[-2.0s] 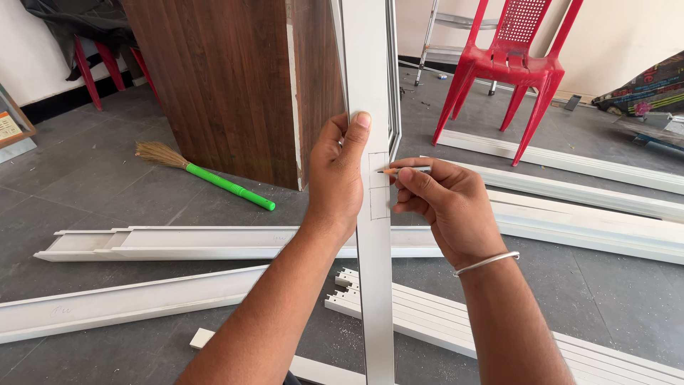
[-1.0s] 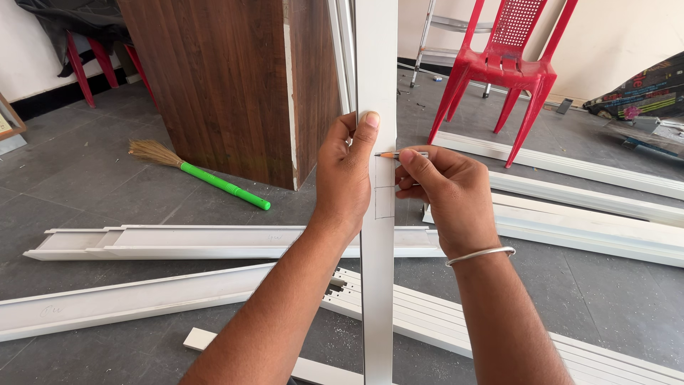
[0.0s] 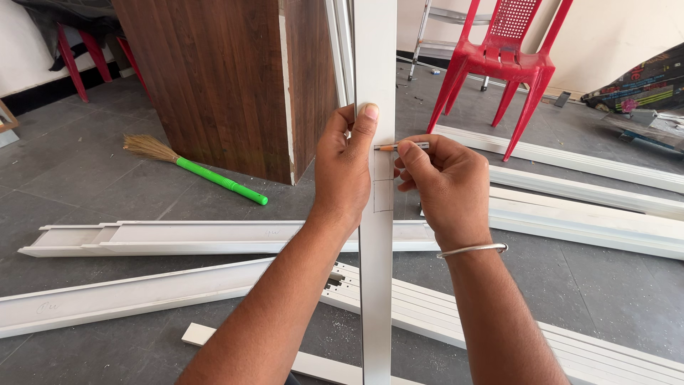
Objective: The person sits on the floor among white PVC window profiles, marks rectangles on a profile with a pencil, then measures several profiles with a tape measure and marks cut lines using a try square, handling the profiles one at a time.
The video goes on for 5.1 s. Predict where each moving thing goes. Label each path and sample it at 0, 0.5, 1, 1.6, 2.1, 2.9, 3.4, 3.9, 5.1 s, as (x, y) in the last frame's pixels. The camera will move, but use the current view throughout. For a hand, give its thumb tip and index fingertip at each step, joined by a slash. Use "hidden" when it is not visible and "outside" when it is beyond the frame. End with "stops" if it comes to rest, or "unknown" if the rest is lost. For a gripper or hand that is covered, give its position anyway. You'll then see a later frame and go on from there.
white window profile with pencil marks: (378, 179) (378, 176) (377, 176) (377, 175) (376, 173) (368, 175) (304, 213) (292, 230) (295, 227)
short pencil: (402, 147) (401, 171) (399, 175) (400, 198) (400, 192) (440, 212) (361, 214) (338, 223) (353, 215)
left hand: (368, 110)/(376, 116) (369, 108)/(376, 114) (367, 109)/(374, 114) (370, 104)/(378, 111) (368, 104)/(377, 110) (358, 102)/(367, 110) (256, 127)/(293, 145) (232, 150)/(274, 156) (238, 144)/(279, 154)
right hand: (404, 146)/(400, 150) (404, 168)/(398, 170) (399, 175)/(395, 177) (399, 192)/(396, 194) (400, 193)/(397, 195) (446, 215)/(439, 210) (350, 210)/(350, 197) (327, 222)/(327, 210) (347, 211)/(343, 201)

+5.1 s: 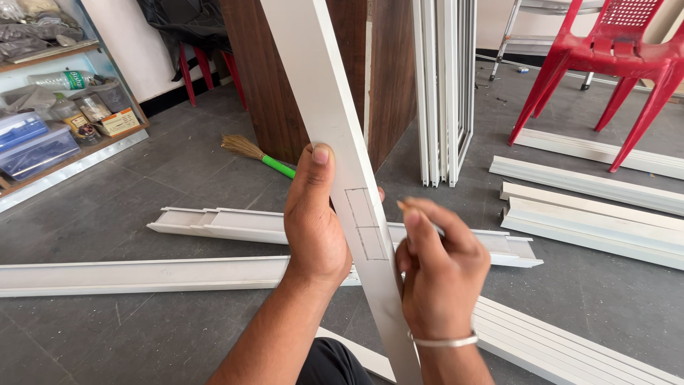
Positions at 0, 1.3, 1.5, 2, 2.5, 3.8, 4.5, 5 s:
white window profile with pencil marks: (361, 226) (347, 224) (348, 223) (195, 189) (52, 374) outside (513, 374) (497, 363)
short pencil: (419, 219) (405, 248) (411, 242) hidden hidden outside (563, 359) (571, 355)
left hand: (316, 148)/(351, 157) (300, 150)/(336, 156) (300, 146)/(336, 154) (113, 148)/(158, 132) (209, 344)/(219, 338) (307, 288)/(297, 272) (421, 352)/(420, 355) (410, 335)/(419, 340)
right hand: (412, 215)/(410, 204) (398, 246)/(396, 235) (408, 233)/(401, 226) (425, 378)/(434, 354) (291, 358)/(301, 335) outside outside/(563, 367) outside/(568, 365)

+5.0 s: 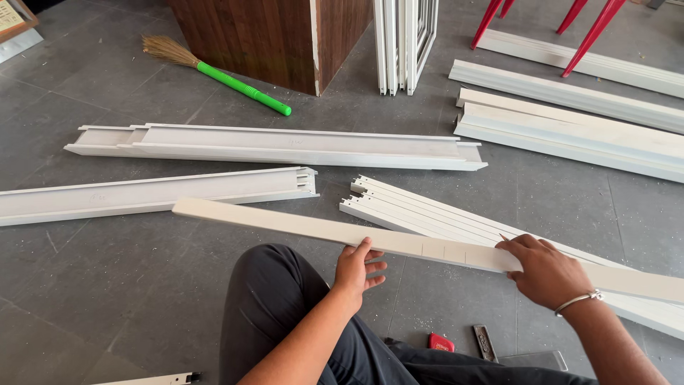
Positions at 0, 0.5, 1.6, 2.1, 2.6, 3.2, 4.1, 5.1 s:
white window profile with pencil marks: (444, 252) (446, 249) (416, 269) (416, 287) (415, 290) (415, 289) (506, 57) (488, 71)
short pencil: (506, 240) (507, 242) hidden (467, 286) (465, 290) (466, 289) hidden (583, 44)
left hand: (368, 236)/(376, 241) (371, 231)/(375, 234) (361, 248)/(364, 252) (364, 267)/(364, 271) (365, 267)/(361, 271) (362, 268)/(339, 273) (499, 19)/(520, 45) (472, 42)/(504, 69)
right hand: (510, 276)/(502, 248) (508, 277)/(501, 249) (482, 304)/(474, 275) (466, 313)/(456, 286) (464, 318)/(456, 291) (464, 315)/(457, 288) outside (591, 45)/(572, 35)

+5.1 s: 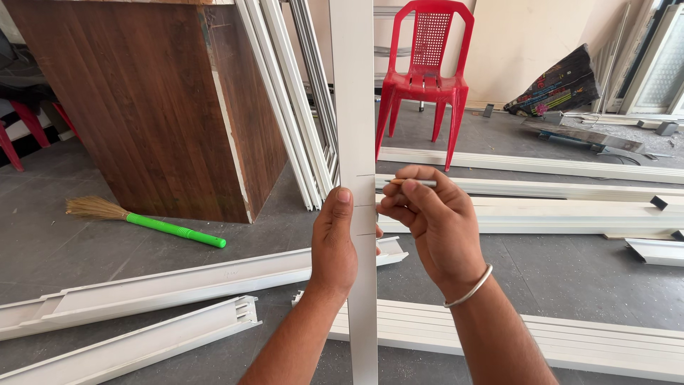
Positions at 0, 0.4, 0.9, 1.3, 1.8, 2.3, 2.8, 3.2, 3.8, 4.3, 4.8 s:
white window profile with pencil marks: (360, 205) (365, 203) (371, 205) (368, 204) (370, 204) (372, 204) (372, 203) (374, 202) (371, 201) (371, 200) (366, 199)
short pencil: (410, 182) (412, 182) (410, 176) (416, 178) (410, 178) (412, 174) (411, 185) (413, 196) (408, 220) (408, 214) (403, 229)
left hand: (341, 191)/(373, 200) (345, 191)/(377, 199) (352, 193)/(383, 198) (351, 192)/(381, 198) (353, 193)/(384, 196) (354, 193)/(385, 196) (356, 192)/(384, 196) (356, 189)/(384, 201) (353, 187)/(376, 206) (352, 190)/(374, 194) (348, 191)/(369, 191)
right hand: (414, 182)/(402, 177) (410, 185)/(398, 176) (406, 176)/(392, 175) (408, 179)/(401, 171) (400, 175)/(392, 177) (399, 176)/(393, 174) (400, 184)/(394, 180) (396, 196)/(394, 193) (392, 217)/(393, 211) (391, 217)/(390, 213) (389, 228)/(389, 224)

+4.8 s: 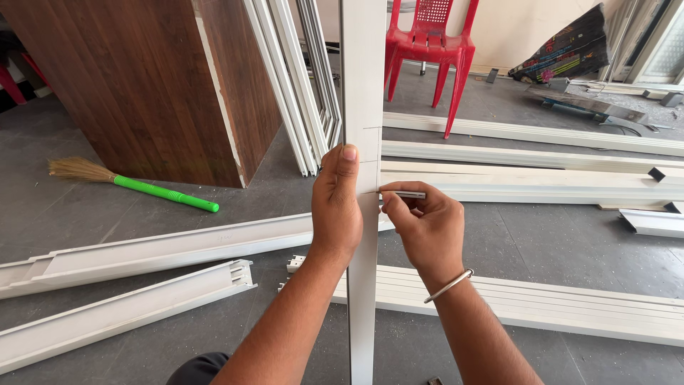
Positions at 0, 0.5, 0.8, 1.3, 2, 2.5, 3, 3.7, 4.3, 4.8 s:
short pencil: (402, 194) (414, 166) (406, 150) (402, 147) (402, 139) (398, 134) (398, 132) (396, 133) (395, 134) (391, 160)
left hand: (346, 152)/(368, 154) (349, 150)/(375, 152) (347, 151)/(375, 151) (350, 152)/(377, 152) (351, 148)/(379, 147) (352, 154)/(379, 151) stops
right hand: (388, 193)/(388, 189) (418, 168)/(398, 160) (427, 152)/(396, 149) (430, 148)/(400, 142) (411, 146)/(404, 136) (409, 135)/(398, 139) (405, 128)/(394, 133) (401, 131)/(395, 134) (403, 134)/(394, 138) (395, 158)/(389, 162)

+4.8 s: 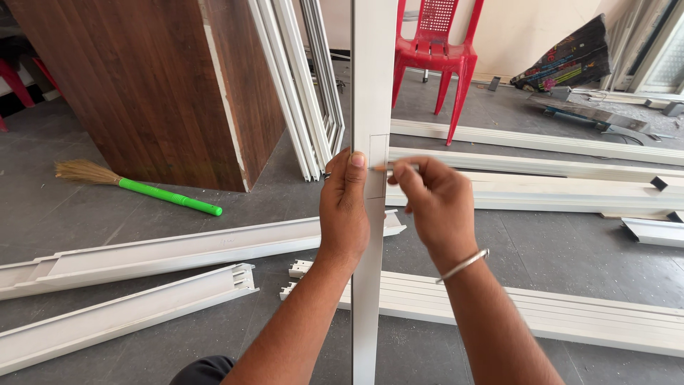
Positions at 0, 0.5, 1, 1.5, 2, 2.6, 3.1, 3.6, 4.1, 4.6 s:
white window profile with pencil marks: (371, 167) (371, 166) (372, 167) (367, 165) (360, 171) (252, 211) (245, 213) (251, 213) stops
short pencil: (394, 167) (393, 173) (394, 176) (389, 192) (410, 179) (298, 198) (286, 201) (293, 198) (306, 220) (307, 230)
left hand: (354, 157)/(380, 159) (353, 154)/(380, 159) (354, 156)/(378, 157) (350, 155)/(375, 155) (341, 160)/(365, 156) (218, 201)/(268, 195) (212, 205)/(266, 204) (215, 205)/(269, 200) (209, 208)/(259, 197) (216, 209)/(265, 201)
right hand: (399, 165)/(393, 168) (399, 172)/(394, 175) (398, 177)/(393, 180) (395, 193)/(390, 190) (426, 182)/(418, 177) (290, 200)/(290, 187) (278, 202)/(278, 188) (286, 198)/(284, 187) (299, 216)/(297, 207) (302, 231)/(299, 220)

